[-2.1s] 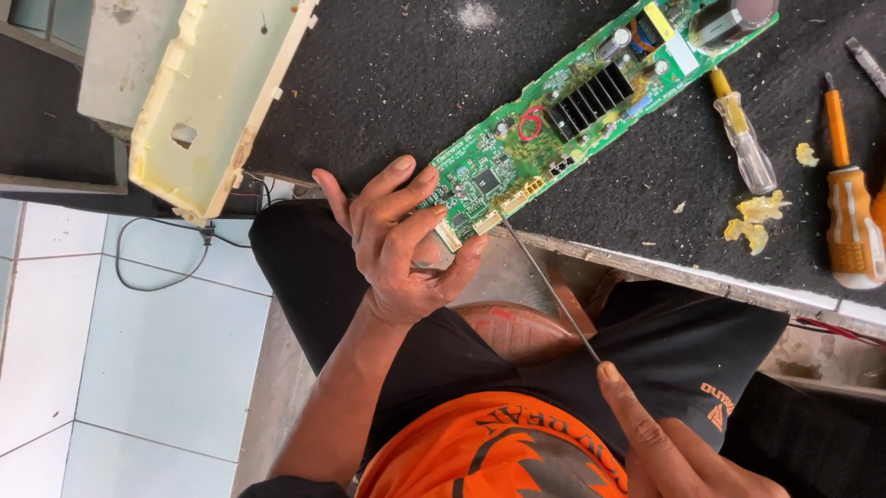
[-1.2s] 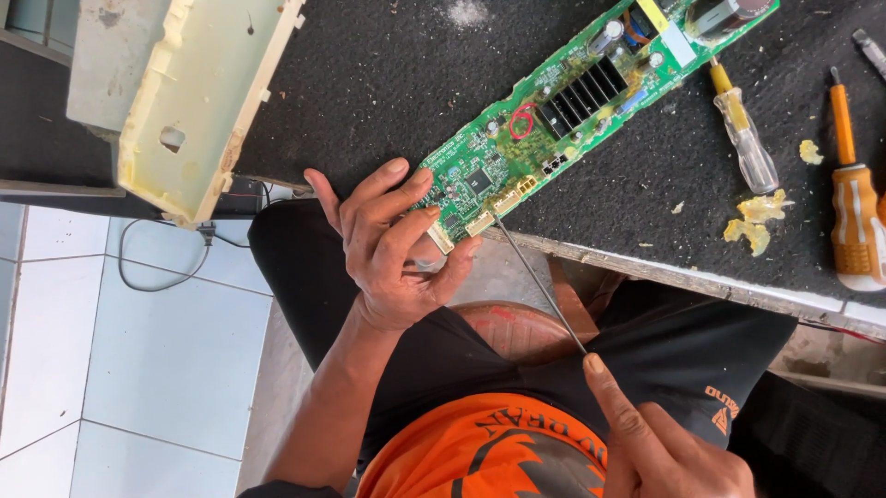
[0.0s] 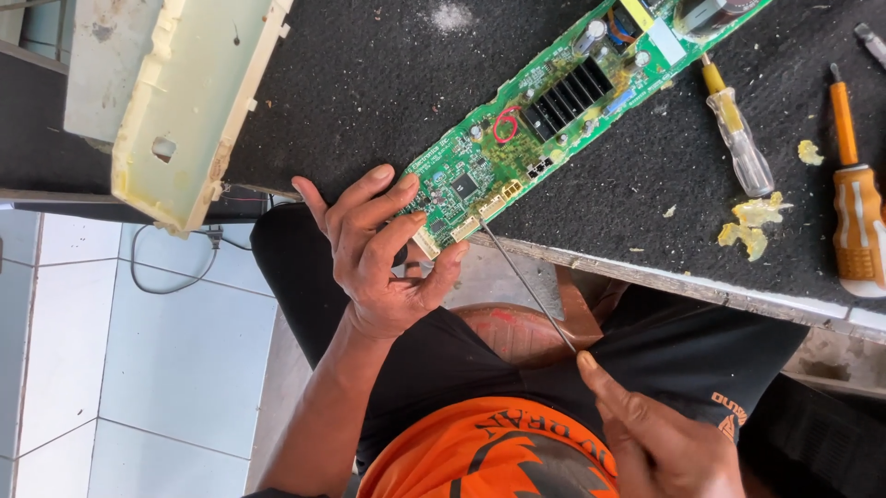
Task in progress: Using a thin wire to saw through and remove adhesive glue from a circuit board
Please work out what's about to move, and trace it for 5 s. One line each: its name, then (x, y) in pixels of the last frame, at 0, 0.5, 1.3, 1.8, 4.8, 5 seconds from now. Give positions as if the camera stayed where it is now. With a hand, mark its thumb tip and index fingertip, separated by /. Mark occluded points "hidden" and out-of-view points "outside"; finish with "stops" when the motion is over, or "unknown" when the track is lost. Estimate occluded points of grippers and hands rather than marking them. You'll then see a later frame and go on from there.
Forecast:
right hand: (608, 410)/(587, 362) (601, 379)/(572, 344) (606, 395)/(577, 355) (602, 393)/(581, 351) unknown

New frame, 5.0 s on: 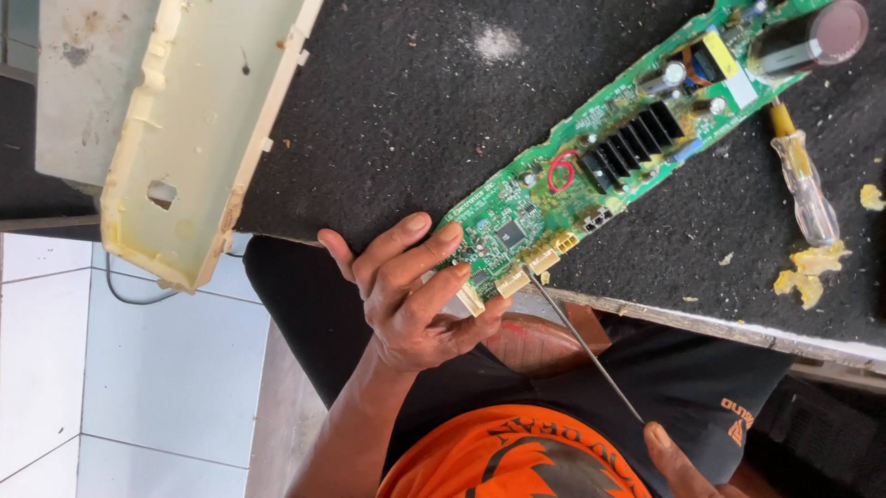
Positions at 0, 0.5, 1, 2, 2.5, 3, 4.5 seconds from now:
long green circuit board: (634, 154) (629, 151) (626, 154) (617, 159) (657, 189) (662, 172) (648, 172)
long thin metal rod tool: hidden (589, 342) (585, 329) (586, 326) (614, 353) (656, 344) (656, 391)
left hand: (504, 297)/(466, 278) (504, 298)/(466, 273) (502, 300)/(463, 278) (505, 296)/(462, 277) (547, 339)/(496, 320) (520, 321)/(470, 297) (560, 340)/(581, 366)

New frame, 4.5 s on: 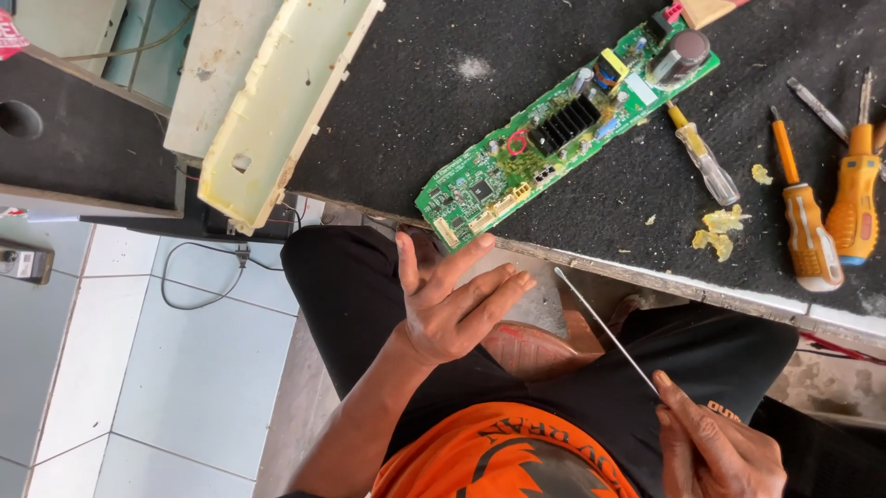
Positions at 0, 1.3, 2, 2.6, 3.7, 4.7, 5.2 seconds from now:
long green circuit board: (566, 133) (571, 130) (546, 124) (555, 147) (595, 161) (597, 157) (577, 152)
long thin metal rod tool: (608, 333) (685, 247) (805, 201) (705, 109) (648, 226) (660, 210) (669, 188)
left hand: (517, 268)/(529, 280) (498, 210)/(491, 149) (489, 220)/(464, 179) (542, 277)/(519, 237) (589, 321)/(593, 287) unknown
right hand: (666, 398)/(667, 377) (720, 353)/(720, 308) (797, 323)/(810, 272) (690, 190)/(730, 143) (626, 318)/(649, 273) (632, 318)/(641, 284) (652, 290)/(654, 261)

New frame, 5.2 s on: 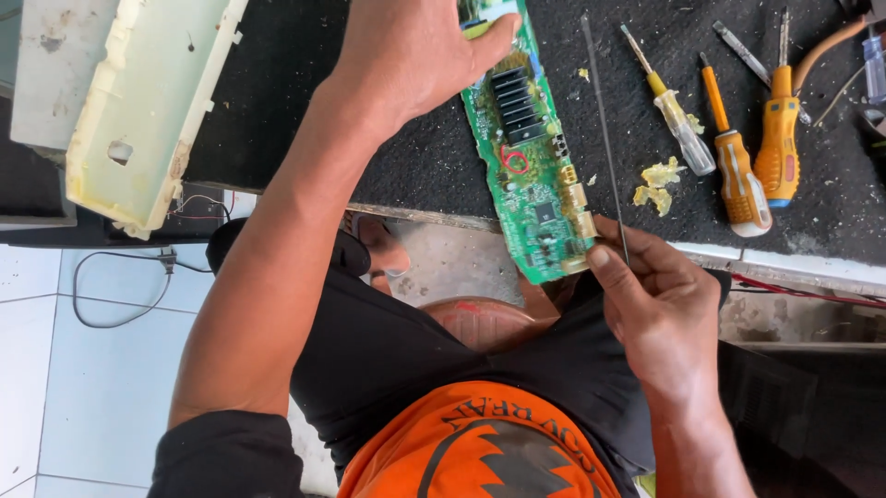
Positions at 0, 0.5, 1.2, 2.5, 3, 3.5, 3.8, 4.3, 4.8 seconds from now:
long green circuit board: (511, 111) (507, 103) (505, 100) (504, 99) (501, 100) (498, 102) (496, 103) stops
long thin metal rod tool: (606, 142) (648, 267) hidden (600, 300) (586, 293) (600, 303) (599, 307) (595, 292) (592, 284)
right hand: (597, 250)/(598, 221) (717, 404)/(699, 354) unknown

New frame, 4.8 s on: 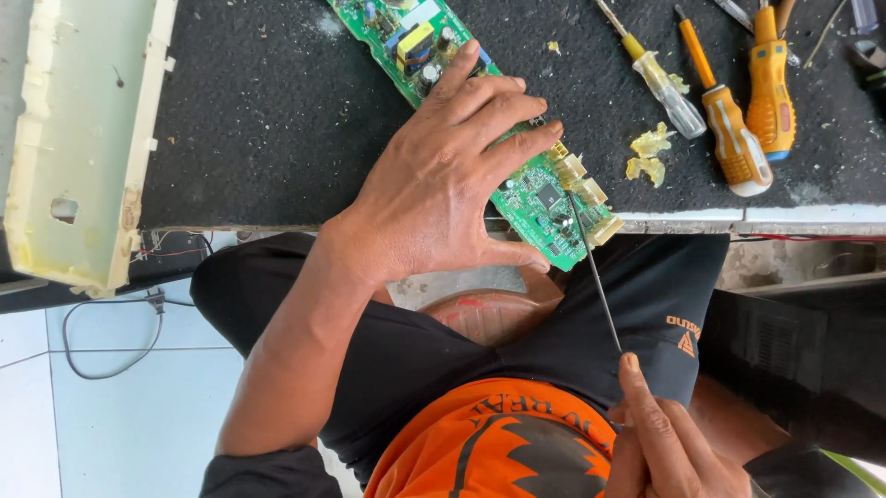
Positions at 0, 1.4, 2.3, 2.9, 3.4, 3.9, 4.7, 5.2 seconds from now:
long thin metal rod tool: (595, 274) (586, 262) (584, 260) (581, 250) (604, 247) (596, 268) (607, 264) (601, 262)
right hand: (667, 422)/(628, 357) (637, 386)/(610, 338) (629, 374)/(603, 334) (610, 364)/(603, 328) (645, 360)/(634, 329) (687, 390)/(644, 345) (695, 387)/(661, 341) (671, 384)/(650, 343)

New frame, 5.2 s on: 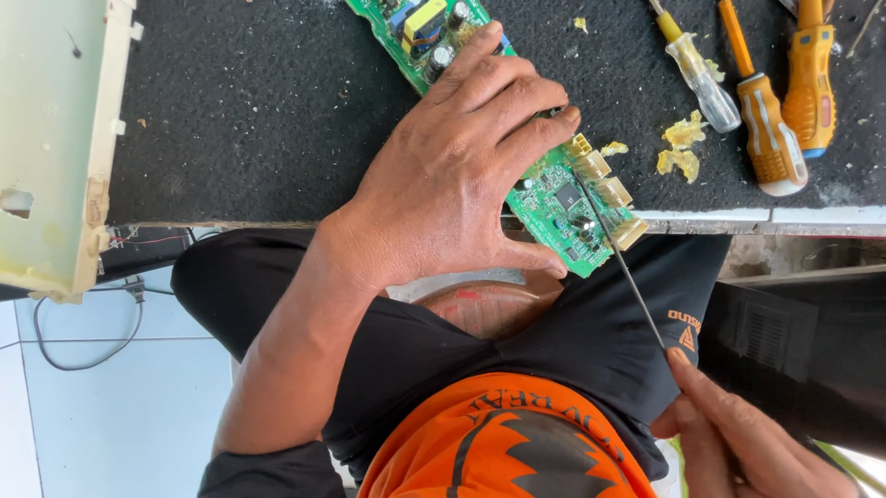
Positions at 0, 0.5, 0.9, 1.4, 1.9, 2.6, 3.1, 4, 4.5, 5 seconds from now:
long thin metal rod tool: (622, 263) (608, 255) (600, 252) (594, 248) (590, 243) (618, 250) (600, 244) (590, 240) (595, 245) (649, 240)
left hand: (573, 278)/(574, 114) (572, 275)/(571, 115) (573, 280)/(572, 114) (571, 268)/(574, 117) (566, 268)/(574, 115) (580, 273)/(574, 114) (586, 235)/(573, 114) (572, 226)/(576, 107) stops
right hand: (695, 396)/(674, 352) (672, 389)/(644, 346) (647, 372)/(634, 341) (652, 367)/(632, 336) (634, 364)/(623, 331) (700, 380)/(666, 330) (650, 352)/(639, 323) (627, 343)/(620, 320) (648, 353)/(633, 323) (744, 369)/(721, 321)

